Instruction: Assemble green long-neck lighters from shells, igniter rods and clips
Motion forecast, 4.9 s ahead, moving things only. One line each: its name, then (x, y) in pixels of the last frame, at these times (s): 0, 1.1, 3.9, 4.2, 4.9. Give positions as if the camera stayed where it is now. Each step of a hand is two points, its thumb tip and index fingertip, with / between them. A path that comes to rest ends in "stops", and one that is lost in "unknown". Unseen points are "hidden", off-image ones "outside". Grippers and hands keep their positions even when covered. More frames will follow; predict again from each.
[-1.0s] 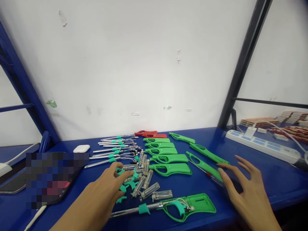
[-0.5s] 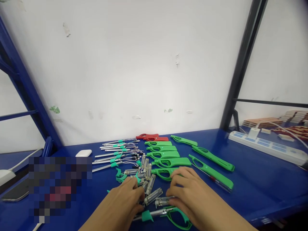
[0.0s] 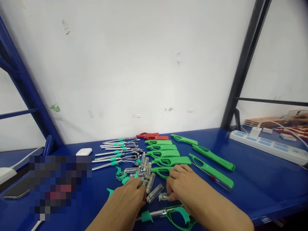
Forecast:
green lighter body with igniter rod: (180, 218) (180, 218) (173, 225) (175, 224) (173, 225)
clear fuel tank: (165, 197) (155, 177) (183, 195) (187, 211) (180, 211)
left hand: (136, 195)/(143, 200) (139, 176)/(146, 182) unknown
right hand: (170, 190)/(171, 196) (158, 185)/(147, 180) (177, 192)/(174, 203) (176, 212)/(169, 212) (174, 204)/(168, 210)

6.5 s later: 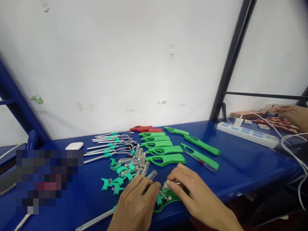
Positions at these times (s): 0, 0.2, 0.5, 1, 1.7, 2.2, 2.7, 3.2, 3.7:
clear fuel tank: (173, 184) (173, 185) (173, 185) (171, 187) (170, 185) (168, 189) (168, 189) (176, 183) (177, 188)
left hand: (152, 189)/(161, 189) (152, 190)/(161, 191) (152, 192)/(161, 190) (152, 193)/(162, 187) (151, 189)/(159, 188) (149, 192)/(161, 187) (150, 192)/(162, 188) (160, 203)/(160, 190) (156, 201)/(161, 190)
right hand: (167, 181)/(169, 192) (167, 181)/(169, 192) (167, 182)/(171, 194) (166, 183)/(170, 194) (167, 182)/(167, 190) (166, 187)/(164, 193) (166, 188)/(162, 188) (168, 189)/(168, 185) (169, 193)/(169, 190)

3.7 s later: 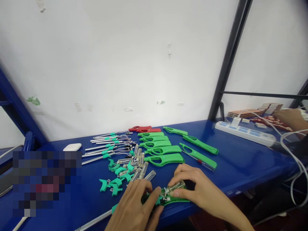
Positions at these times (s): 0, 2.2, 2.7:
green lighter body with igniter rod: (169, 198) (163, 200) (163, 201)
right hand: (168, 193)/(168, 190) (167, 207)/(165, 192) (165, 206)/(163, 192)

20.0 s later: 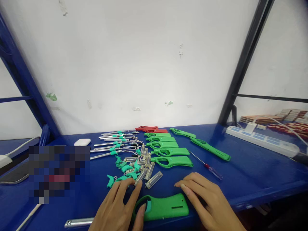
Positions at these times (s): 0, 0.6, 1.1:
right hand: (184, 186)/(174, 189) (183, 188)/(175, 190) (145, 170)/(142, 175)

